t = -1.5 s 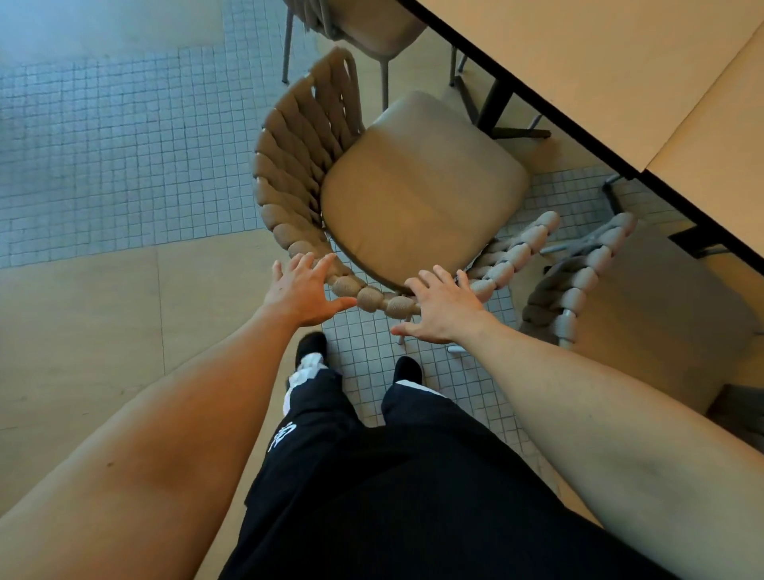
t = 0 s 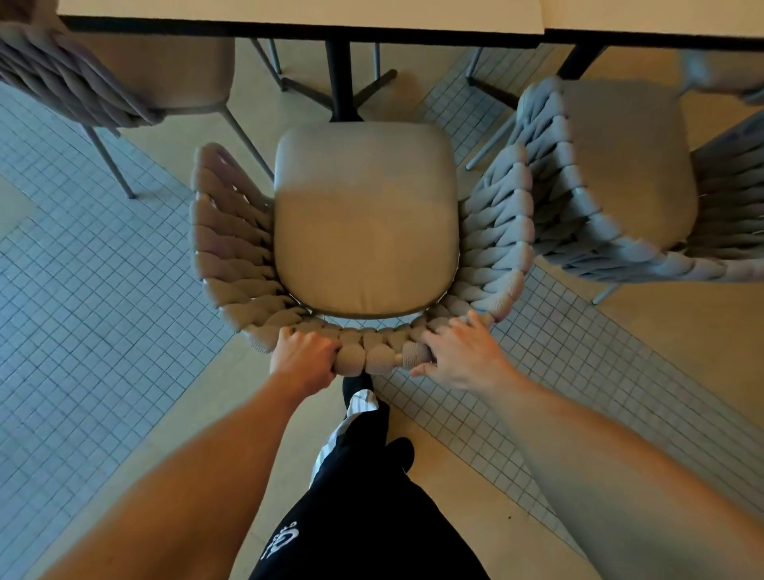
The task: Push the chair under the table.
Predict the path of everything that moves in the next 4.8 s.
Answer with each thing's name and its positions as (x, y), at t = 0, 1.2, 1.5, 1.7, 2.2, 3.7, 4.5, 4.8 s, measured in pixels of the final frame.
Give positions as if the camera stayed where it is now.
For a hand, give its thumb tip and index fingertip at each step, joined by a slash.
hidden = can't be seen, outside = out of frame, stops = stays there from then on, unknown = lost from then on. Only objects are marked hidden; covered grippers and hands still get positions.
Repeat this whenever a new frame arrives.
woven-back padded chair: (365, 239) (383, 179) (384, 182) (384, 184) (386, 180) (259, 155) stops
left hand: (330, 361)/(334, 349) (361, 272)/(361, 259) (363, 274)/(364, 261) (362, 275)/(364, 263) (372, 275)/(362, 247) outside outside outside
right hand: (408, 368)/(427, 340) (428, 272)/(443, 253) (431, 274)/(446, 256) (432, 274)/(446, 255) (425, 268)/(438, 238) (59, 205)/(85, 151) outside outside

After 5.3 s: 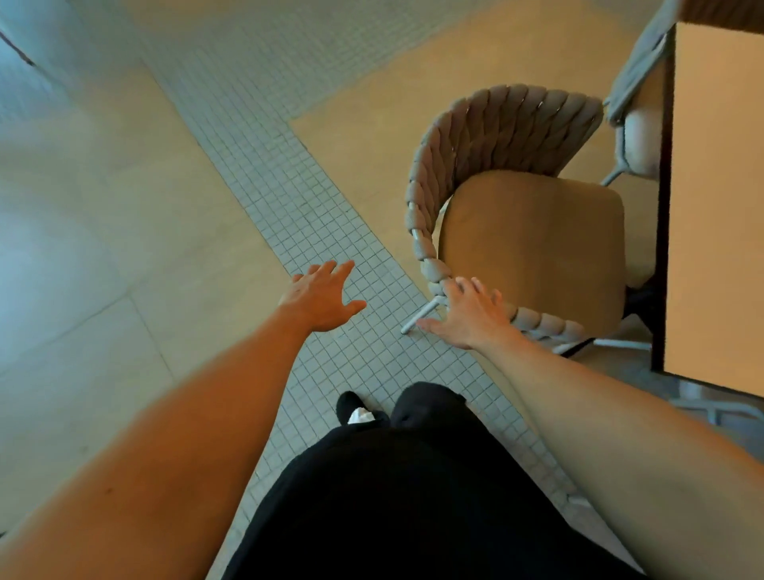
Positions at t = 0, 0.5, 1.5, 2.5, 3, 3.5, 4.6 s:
woven-back padded chair: (516, 225) (516, 225) (516, 225) (511, 240) (524, 259) (530, 269) (532, 274)
left hand: (364, 301)/(349, 258) (368, 204)/(371, 165) (398, 143)/(434, 131) (417, 156)/(435, 155) (428, 166)/(443, 166) (433, 173)/(451, 170) (452, 149)/(470, 152)
right hand: (416, 319)/(444, 281) (395, 240)/(433, 222) (398, 171)/(435, 200) (411, 184)/(426, 208) (424, 200)/(442, 222) (430, 205)/(448, 227) (439, 170)/(473, 198)

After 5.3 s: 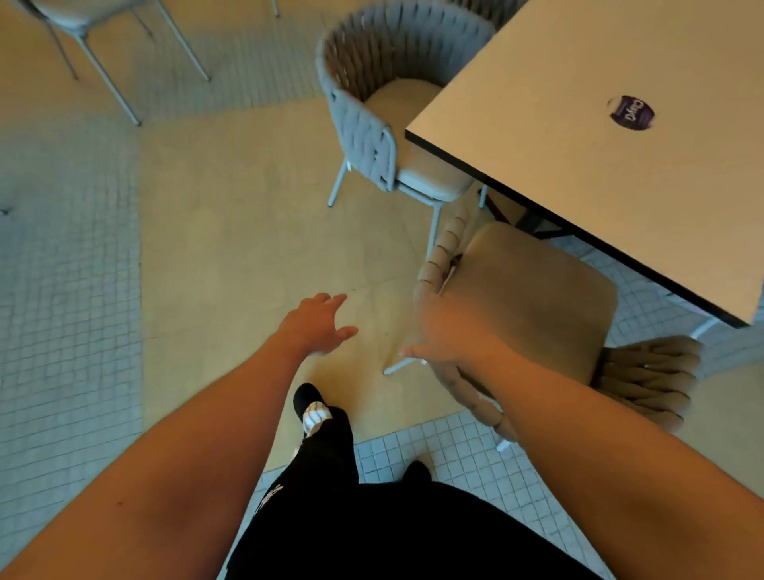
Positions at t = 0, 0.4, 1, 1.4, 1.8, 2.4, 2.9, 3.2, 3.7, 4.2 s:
woven-back padded chair: (400, 108) (400, 108) (400, 108) (400, 108) (400, 108) (400, 108) (400, 108) (400, 108) (409, 87) (406, 87)
left hand: (355, 326)/(341, 291) (294, 260)/(287, 228) (273, 170)/(270, 146) (271, 114)/(270, 94) (263, 56)/(267, 37) (277, 3)/outside outside outside outside/(389, 9) (357, 10)/(373, 20)
right hand: (399, 348)/(417, 304) (325, 276)/(354, 240) (299, 182)/(327, 159) (294, 128)/(322, 114) (277, 71)/(310, 62) (283, 17)/(322, 25) outside/(356, 17) outside/(371, 25) (344, 2)/(362, 38) (336, 27)/(344, 51)

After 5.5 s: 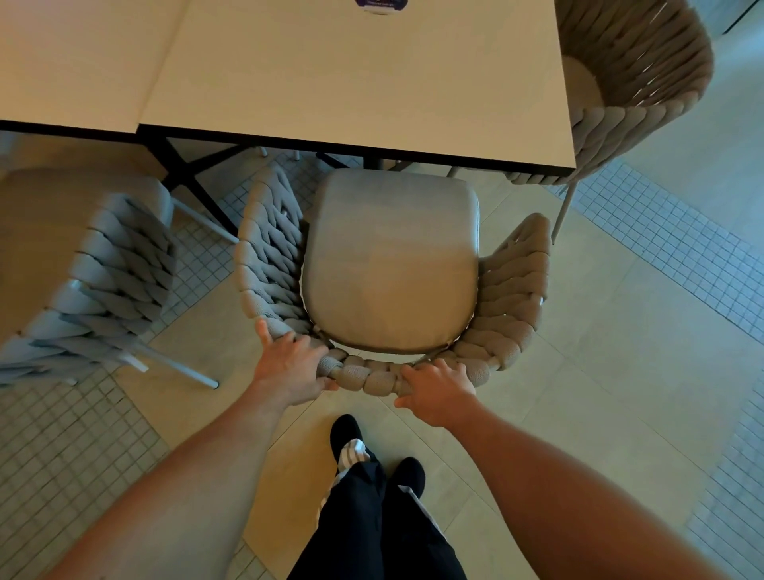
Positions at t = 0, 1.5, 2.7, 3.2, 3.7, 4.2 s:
woven-back padded chair: (390, 275) (378, 245) stops
left hand: (341, 380)/(325, 358) (96, 363)/(63, 336) outside outside outside outside
right hand: (396, 398)/(404, 372) (146, 373)/(155, 313) outside outside outside outside

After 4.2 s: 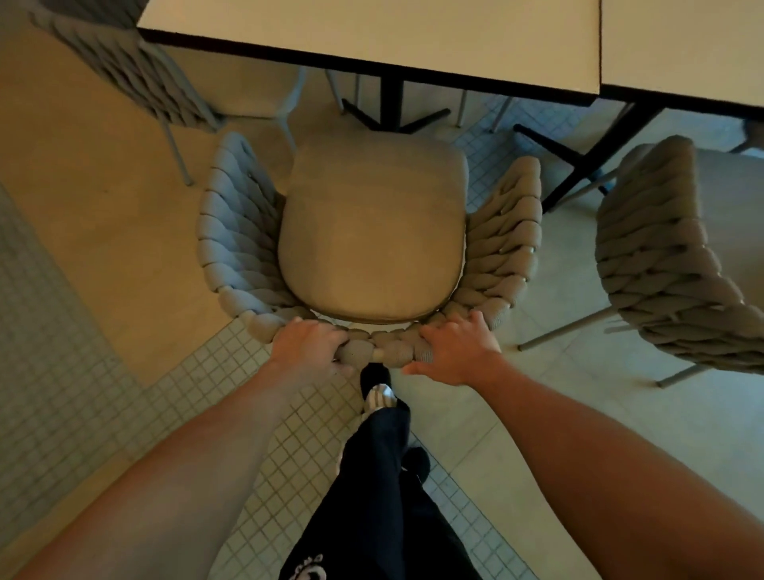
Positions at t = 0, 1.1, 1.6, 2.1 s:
woven-back padded chair: (371, 243) (402, 219) (416, 202) (414, 204)
left hand: (354, 369)/(346, 342) (393, 328)/(382, 308) (418, 301)/(402, 284) (409, 307)/(401, 284)
right hand: (401, 366)/(424, 335) (441, 330)/(461, 309) (464, 302)/(479, 282) (458, 304)/(474, 283)

